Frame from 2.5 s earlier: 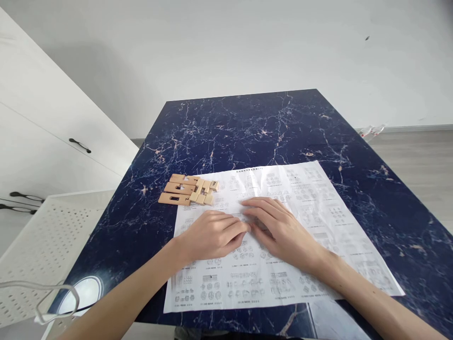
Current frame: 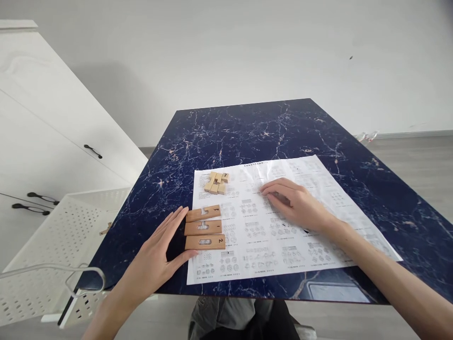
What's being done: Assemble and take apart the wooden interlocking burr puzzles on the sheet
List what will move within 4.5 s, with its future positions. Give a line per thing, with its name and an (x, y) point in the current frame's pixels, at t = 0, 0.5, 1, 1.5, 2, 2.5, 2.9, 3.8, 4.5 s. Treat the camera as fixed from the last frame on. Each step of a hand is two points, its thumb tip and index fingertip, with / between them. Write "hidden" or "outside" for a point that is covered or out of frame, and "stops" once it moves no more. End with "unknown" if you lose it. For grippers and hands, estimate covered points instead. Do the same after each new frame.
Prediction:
slotted wooden plank marked 3: (203, 213) (222, 218) (225, 217) (204, 219) (209, 224) (199, 224) (207, 233) (209, 232) (208, 236)
slotted wooden plank marked 2: (205, 243) (230, 247) (229, 249) (235, 257) (234, 256) (241, 229) (229, 224) (229, 227) (221, 229)
slotted wooden plank marked 1: (203, 228) (221, 234) (222, 232) (214, 231) stops
left hand: (194, 248)/(186, 209) (216, 246)/(212, 216) (219, 224)/(212, 224) (193, 225)/(192, 228) (194, 230)/(196, 230) (187, 230)/(191, 239) (193, 232)/(195, 250) (196, 229)/(197, 246) (197, 235)/(202, 252)
right hand: (271, 197)/(259, 197) (252, 230)/(238, 224) (236, 255)/(229, 238) (238, 258)/(234, 250) (235, 259)/(234, 253) (243, 234)/(237, 236) (230, 242)/(226, 218) (228, 249)/(226, 213) (226, 254)/(218, 218)

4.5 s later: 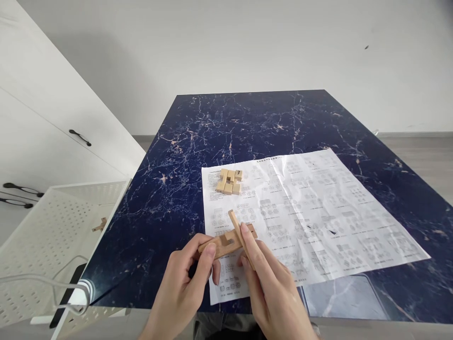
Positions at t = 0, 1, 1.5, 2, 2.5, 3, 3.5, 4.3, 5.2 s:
slotted wooden plank marked 3: (225, 244) (226, 245) (236, 241) (235, 241) (223, 232) (219, 229) (241, 256) (241, 321) (239, 325)
slotted wooden plank marked 2: (240, 235) (232, 235) (225, 253) (221, 251) (212, 246) (210, 239) (232, 256) (220, 272) (219, 277)
slotted wooden plank marked 1: (234, 238) (234, 238) (234, 238) (234, 238) (234, 238) (240, 239) (289, 223) (240, 285) (238, 294)
left hand: (216, 245)/(219, 263) (220, 246)/(223, 268) (215, 245)/(218, 273) (217, 246)/(225, 264) (202, 241)/(208, 267) (202, 242)/(211, 253) (217, 255)/(222, 270) (216, 260)/(217, 282) (215, 261)/(217, 284)
right hand: (248, 265)/(242, 225) (242, 269)/(233, 231) (236, 276)/(232, 243) (235, 280)/(223, 247) (239, 280)/(228, 249) (245, 246)/(240, 236) (292, 234)/(288, 230) (250, 251)/(245, 258) (249, 257)/(247, 260)

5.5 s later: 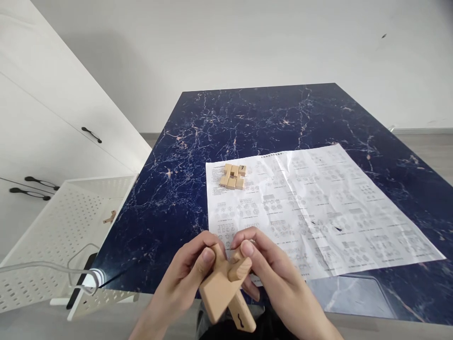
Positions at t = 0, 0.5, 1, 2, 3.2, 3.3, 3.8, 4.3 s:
slotted wooden plank marked 3: (239, 308) (223, 302) (230, 308) (234, 320) (335, 169) (340, 162) (335, 165) (335, 165)
slotted wooden plank marked 2: (239, 267) (226, 262) (235, 266) (242, 297) (343, 168) (348, 161) (343, 165) (343, 165)
slotted wooden plank marked 1: (225, 285) (208, 278) (212, 282) (219, 313) (353, 164) (359, 157) (354, 158) (354, 158)
left hand: (212, 247)/(217, 269) (203, 243)/(210, 262) (213, 241)/(216, 268) (226, 253)/(224, 275) (214, 246)/(215, 250) (213, 245)/(216, 251) (222, 191)/(220, 171) (235, 190)/(231, 161)
right hand: (239, 238)/(230, 254) (224, 244)/(224, 253) (232, 257)/(234, 268) (256, 294)/(257, 300) unknown

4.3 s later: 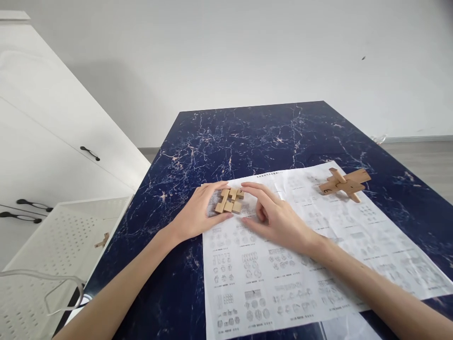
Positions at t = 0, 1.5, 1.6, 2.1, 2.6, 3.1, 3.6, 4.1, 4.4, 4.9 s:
small notched wooden block marked 2: (222, 200) (212, 204) (199, 195) (200, 205) (213, 193) (209, 197) stops
small notched wooden block marked 1: (230, 200) (230, 200) (230, 200) (230, 200) (230, 200) (228, 223) (201, 203) (217, 202) (225, 211) (216, 214)
small notched wooden block marked 3: (239, 200) (260, 200) (263, 201) (266, 192) (257, 192) (253, 195) (255, 197) (252, 201) (261, 198) (252, 202)
left hand: (233, 216)/(228, 185) (222, 214)/(222, 191) (193, 181)/(215, 187) (199, 183)/(221, 204) (214, 207)/(217, 180) (241, 237)/(242, 212) (209, 194)/(223, 201) (233, 214)/(239, 204) (233, 213)/(237, 219) (230, 210)/(237, 209)
right hand: (245, 217)/(239, 193) (253, 204)/(254, 193) (258, 200)/(254, 195) (265, 191)/(258, 206) (255, 201)/(251, 206) (253, 203)/(249, 204) (257, 197)/(252, 208) (252, 209)/(249, 210) (261, 198)/(256, 199) (256, 199)/(254, 204)

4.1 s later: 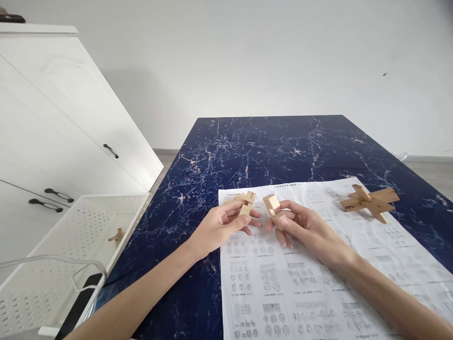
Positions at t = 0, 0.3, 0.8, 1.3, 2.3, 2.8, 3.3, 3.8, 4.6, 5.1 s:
small notched wooden block marked 2: (234, 199) (234, 199) (234, 199) (234, 199) (234, 199) (234, 199) (234, 199) (259, 220) (263, 217) (269, 220)
small notched wooden block marked 1: (247, 206) (257, 216) (246, 217) (254, 219) (263, 242) (261, 237) (236, 204) (238, 203) (244, 210) (247, 213)
small notched wooden block marked 3: (274, 208) (283, 206) (273, 209) (263, 227) (261, 230) (261, 222) (236, 197) (230, 198) (241, 203) (244, 205)
left hand: (258, 219)/(261, 209) (258, 218)/(259, 225) (255, 215)/(259, 214) (269, 241)/(271, 229) (265, 235)/(267, 226) (259, 218)/(262, 216) (231, 191)/(239, 198) (240, 198)/(244, 198) (257, 225)/(247, 197) (262, 231)/(252, 201)
right hand: (277, 216)/(271, 216) (286, 206)/(278, 206) (281, 207)/(275, 211) (268, 231)/(274, 229) (266, 226)/(278, 237) (271, 219)/(271, 227) (267, 222)/(267, 225) (266, 225)/(260, 221) (270, 223)/(261, 218) (270, 228)/(265, 236)

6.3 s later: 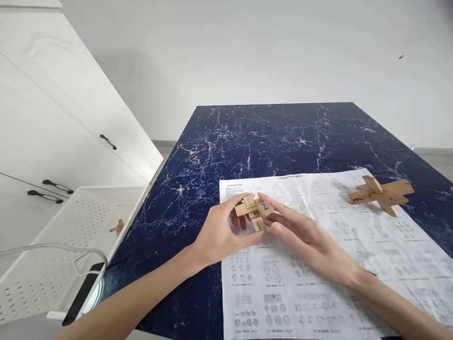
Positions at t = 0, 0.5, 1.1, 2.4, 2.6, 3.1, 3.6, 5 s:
small notched wooden block marked 2: (266, 212) (266, 219) (267, 230) (288, 195) (315, 179) (348, 178) stops
small notched wooden block marked 1: (254, 213) (259, 223) (261, 218) (282, 202) (311, 172) (347, 173) stops
small notched wooden block marked 3: (247, 208) (256, 214) (260, 218) (279, 197) (316, 172) (351, 177) stops
left hand: (271, 233)/(261, 201) (271, 243)/(261, 203) (274, 240)/(266, 204) (269, 233)/(259, 189) (264, 226)/(259, 197) (261, 229)/(264, 221) (262, 238)/(262, 238) (255, 229)/(252, 232)
right hand: (271, 224)/(255, 195) (269, 219)/(252, 200) (268, 233)/(253, 207) (291, 194)/(288, 224) (316, 177)/(308, 189) (306, 182)/(307, 198) (271, 209)/(280, 227) (279, 203)/(283, 217)

